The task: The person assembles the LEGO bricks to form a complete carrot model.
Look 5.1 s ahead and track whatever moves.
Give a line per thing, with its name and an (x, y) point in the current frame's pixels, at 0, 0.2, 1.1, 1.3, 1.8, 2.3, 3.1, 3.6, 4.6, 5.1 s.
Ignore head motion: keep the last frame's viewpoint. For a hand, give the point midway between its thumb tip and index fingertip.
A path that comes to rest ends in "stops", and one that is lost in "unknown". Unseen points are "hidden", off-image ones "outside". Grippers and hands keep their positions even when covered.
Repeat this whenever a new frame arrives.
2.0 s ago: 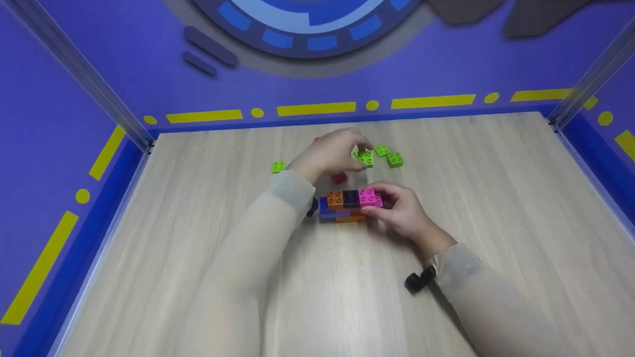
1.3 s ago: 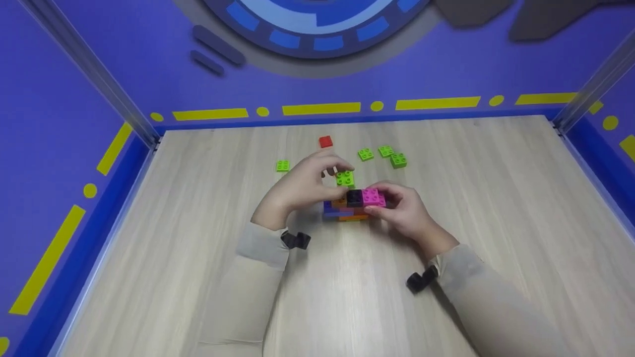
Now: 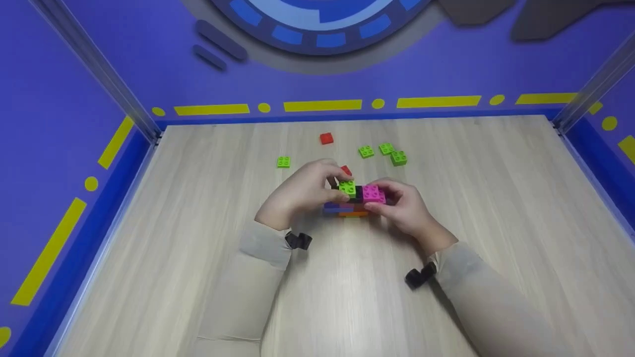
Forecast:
lime green square brick: (399, 158) (399, 158) (399, 158) (399, 158) (397, 158) (399, 169) (386, 171) (375, 178) (365, 188) (364, 189)
right hand: (369, 200) (369, 199) (378, 187) (397, 171) (403, 166) (403, 172) (385, 174) (375, 182) (367, 193) (364, 191)

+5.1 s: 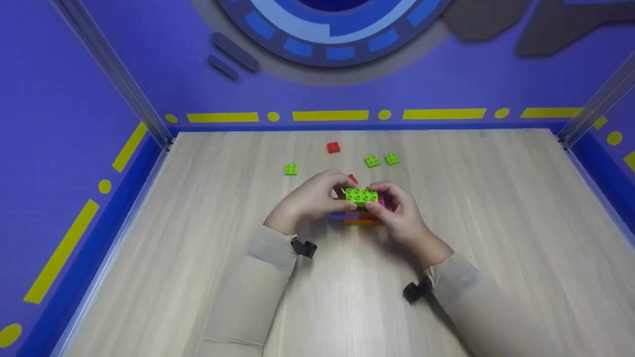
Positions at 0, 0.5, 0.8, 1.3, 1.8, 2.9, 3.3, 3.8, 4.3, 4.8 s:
lime green square plate: (291, 170) (291, 170) (291, 170) (292, 171) (293, 176) (334, 177) (344, 189) stops
left hand: (360, 202) (331, 172) (306, 163) (299, 175) (299, 178) (341, 185) (350, 195) stops

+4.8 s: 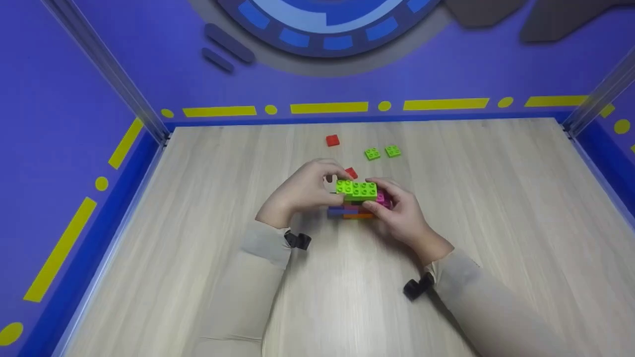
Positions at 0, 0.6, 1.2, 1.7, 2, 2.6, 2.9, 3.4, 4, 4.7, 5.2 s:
lime green square plate: (392, 151) (392, 151) (392, 151) (392, 151) (390, 153) (389, 158) (389, 166) (381, 174) (376, 186) stops
left hand: (351, 193) (358, 201) stops
right hand: (368, 195) (369, 195) (394, 171) (399, 151) (399, 158) (393, 162) (391, 170) (383, 182) (378, 194) stops

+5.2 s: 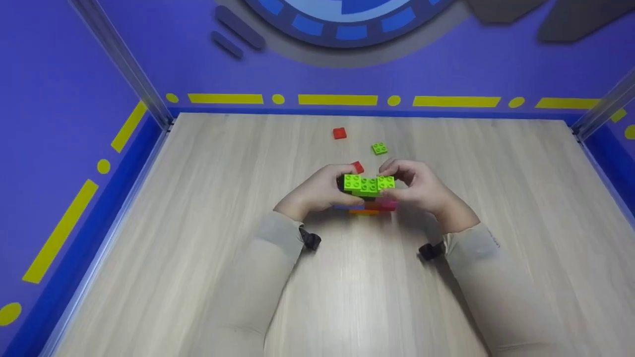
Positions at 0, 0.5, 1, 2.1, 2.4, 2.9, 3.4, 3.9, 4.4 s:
lime green square plate: (379, 148) (379, 148) (379, 148) (377, 149) (377, 151) (383, 143) (388, 154) (373, 174) (370, 180)
right hand: (384, 192) (383, 190) (387, 182) (382, 152) (383, 156) (388, 148) (392, 160) (378, 180) (374, 187)

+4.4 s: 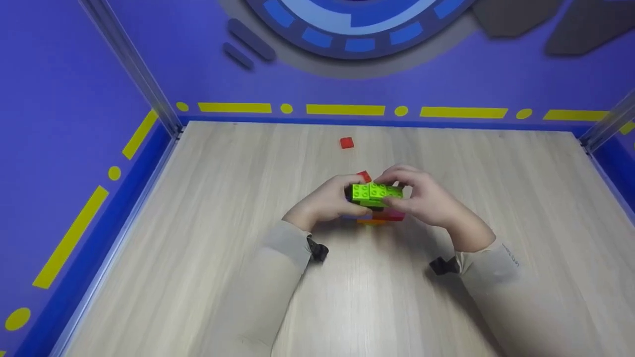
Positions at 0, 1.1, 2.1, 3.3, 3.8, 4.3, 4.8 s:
red square plate: (364, 176) (364, 176) (364, 176) (364, 176) (362, 177) (360, 177) (349, 175)
left hand: (373, 209) (374, 209) (372, 209) (359, 170) (369, 180) (367, 180) (357, 178)

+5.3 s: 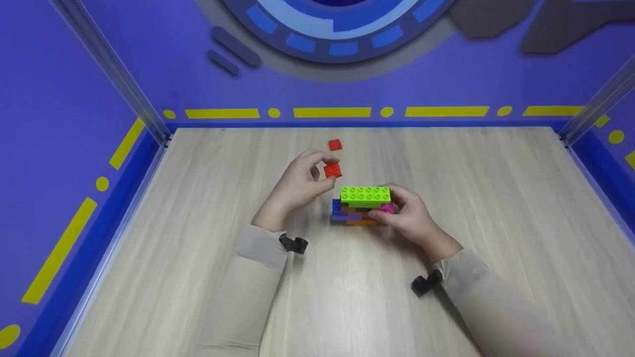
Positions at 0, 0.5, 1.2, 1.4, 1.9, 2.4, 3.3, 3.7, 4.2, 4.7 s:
red square plate: (332, 171) (340, 186) (340, 191) stops
left hand: (340, 175) (347, 191) (348, 197) (348, 197) (353, 195) (353, 196) (353, 196) (353, 208) stops
right hand: (373, 206) (374, 205) (374, 206) (373, 207) (373, 207) (373, 206) (373, 207) (372, 207) (378, 193) (372, 149)

